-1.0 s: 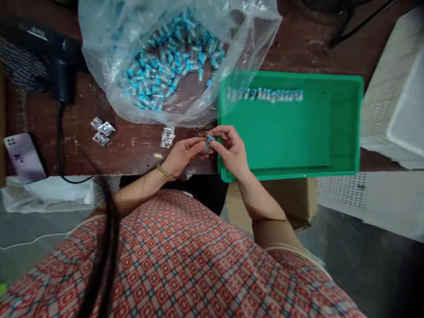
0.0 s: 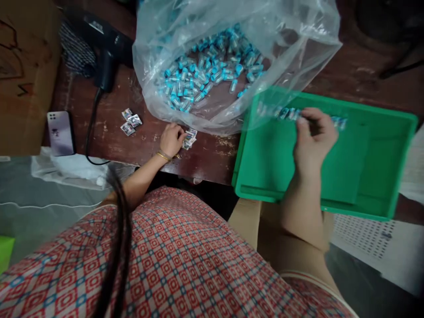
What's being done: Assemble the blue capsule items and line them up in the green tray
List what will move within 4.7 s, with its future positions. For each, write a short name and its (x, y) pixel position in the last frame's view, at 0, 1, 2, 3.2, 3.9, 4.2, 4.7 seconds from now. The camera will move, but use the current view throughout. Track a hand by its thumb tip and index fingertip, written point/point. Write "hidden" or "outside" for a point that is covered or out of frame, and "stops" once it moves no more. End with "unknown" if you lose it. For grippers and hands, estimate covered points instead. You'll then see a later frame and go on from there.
clear capsule with blue cap: hidden hidden (203, 101) (188, 155) (195, 162) (193, 160) (197, 152)
small printed label sleeve: (185, 135) (175, 138) (180, 149) (188, 156) (191, 151) (192, 153) (195, 155)
left hand: (185, 134)/(184, 137) (176, 138)/(173, 140) (183, 149)/(177, 147) (188, 154)/(193, 155) (193, 154)/(190, 153) (193, 155)/(189, 155) (197, 158)/(191, 158)
right hand: (298, 119)/(299, 113) (202, 108)/(200, 104) (200, 100)/(201, 98) (194, 151)/(196, 151) (194, 158)/(195, 151) (195, 153)/(199, 152) (203, 148)/(209, 146)

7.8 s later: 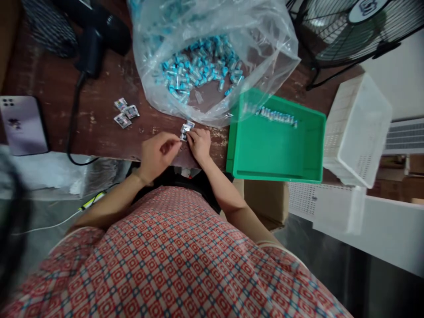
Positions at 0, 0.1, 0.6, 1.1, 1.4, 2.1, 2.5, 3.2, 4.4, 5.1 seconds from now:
clear capsule with blue cap: hidden hidden hidden hidden hidden (227, 79) (201, 129) (204, 147) (306, 118) (300, 118)
small printed label sleeve: hidden hidden hidden hidden (184, 134) (175, 134) (191, 139) (196, 150) hidden hidden
left hand: (178, 141)/(175, 139) (178, 135)/(175, 138) (57, 87)/(51, 86) unknown
right hand: (187, 135)/(186, 134) (188, 134)/(187, 133) (196, 140)/(195, 140) (201, 137)/(199, 136) (188, 143)/(185, 141) (219, 87)/(222, 78) (199, 131)/(200, 128) (195, 153)/(196, 150) (303, 108)/(303, 110) (185, 132)/(186, 129)

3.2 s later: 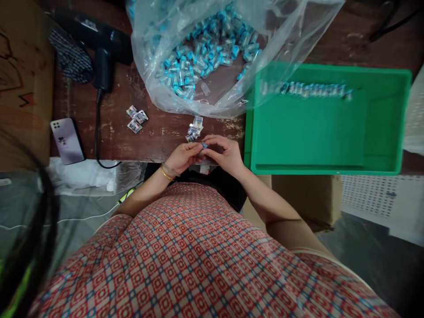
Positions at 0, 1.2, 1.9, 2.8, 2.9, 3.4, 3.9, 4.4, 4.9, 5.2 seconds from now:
clear capsule with blue cap: (204, 146) (365, 84) (343, 89) stops
clear capsule with blue cap: hidden hidden hidden (205, 82) (205, 82) (208, 114) (198, 114) (196, 119) (204, 122) (204, 127)
small printed label sleeve: hidden hidden (193, 127) (189, 131) (187, 130) (188, 131) (184, 126) (190, 129) (196, 134) (199, 136)
left hand: (203, 146)/(204, 151) (182, 135)/(181, 136) (196, 131)/(192, 135) (184, 130)/(184, 132) (183, 130)/(182, 131) (180, 123)/(182, 126) (186, 127)/(182, 130) (193, 132)/(189, 136) (197, 136)/(192, 135) (201, 138)/(198, 137)
right hand: (201, 151)/(202, 147) (359, 71)/(359, 73) (191, 130)/(192, 127) (202, 88)/(202, 83) (201, 84)/(204, 78) (203, 117)/(204, 117) (196, 118)/(196, 118) (200, 123)/(201, 116) (208, 124)/(210, 116) (205, 129)/(207, 122)

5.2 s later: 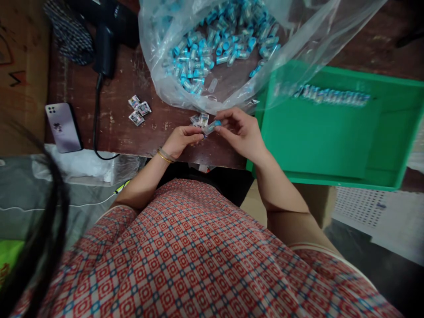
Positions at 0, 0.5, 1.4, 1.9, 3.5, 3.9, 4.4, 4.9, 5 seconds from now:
clear capsule with blue cap: (213, 127) (213, 134) (223, 132) (214, 138) (380, 101) (368, 102) stops
small printed label sleeve: (204, 134) (208, 138) (208, 139) (212, 140) hidden hidden hidden hidden hidden
left hand: (206, 137)/(203, 135) (213, 141)/(211, 139) (210, 142)/(203, 142) (216, 143)/(215, 141) (187, 128)/(186, 127) (194, 125)/(191, 127) (199, 126)/(193, 121) (195, 123)/(190, 128) (196, 123)/(190, 127)
right hand: (212, 129)/(214, 121) (212, 135)/(217, 136) (227, 132)/(234, 133) (213, 139)/(215, 138) (390, 79)/(383, 81) (275, 109)/(271, 98) (193, 123)/(195, 122) (200, 102)/(200, 104) (212, 69)/(209, 67)

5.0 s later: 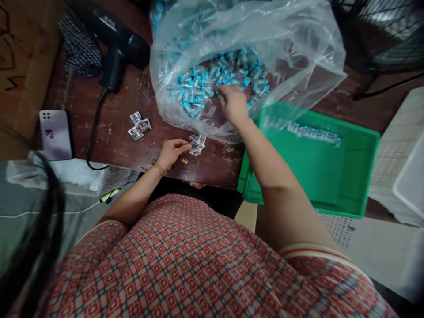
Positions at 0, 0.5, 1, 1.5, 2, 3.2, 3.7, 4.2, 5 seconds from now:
clear capsule with blue cap: (218, 92) (210, 130) (207, 145) (201, 147) (206, 147) (207, 152) (205, 161) (207, 162) (211, 163)
small printed label sleeve: (193, 146) (194, 142) (197, 147) (195, 147) (195, 147) (204, 156) (205, 163) hidden hidden
left hand: (195, 146)/(189, 148) (198, 146)/(187, 144) (198, 148)/(192, 149) (196, 147)/(185, 147) (196, 146)/(187, 146) (208, 162)/(204, 156) (209, 159)/(208, 161) (212, 163)/(210, 159) (217, 162)/(215, 158)
right hand: (212, 99)/(210, 96) (206, 131)/(207, 126) (207, 147)/(202, 145) (198, 150)/(197, 144) (200, 147)/(198, 149) (202, 150)/(210, 149) (199, 167)/(203, 164) (201, 166)/(204, 162) (200, 171)/(208, 158)

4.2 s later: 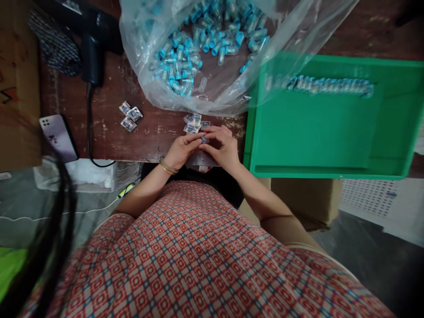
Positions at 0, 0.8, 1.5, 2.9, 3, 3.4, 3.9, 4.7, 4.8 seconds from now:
clear capsule with blue cap: (203, 140) (206, 141) (206, 142) (366, 90) (382, 86) stops
clear capsule with blue cap: hidden hidden hidden hidden hidden hidden (182, 86) (205, 126) (206, 136)
small printed label sleeve: hidden hidden hidden hidden hidden (186, 122) (161, 117) (170, 141) (176, 152)
left hand: (207, 140)/(206, 137) (212, 138)/(212, 135) (210, 141)/(211, 136) (181, 122)/(179, 121) (186, 121)/(183, 120) (186, 118)/(182, 123) (177, 116)/(178, 117) (182, 158)/(173, 141) (181, 165)/(178, 154)
right hand: (199, 146)/(201, 141) (198, 151)/(203, 136) (199, 151)/(204, 137) (370, 58)/(374, 50) (318, 77)/(318, 66) (209, 87)/(201, 86) (186, 90)/(177, 86) (201, 125)/(201, 117) (202, 137)/(206, 130)

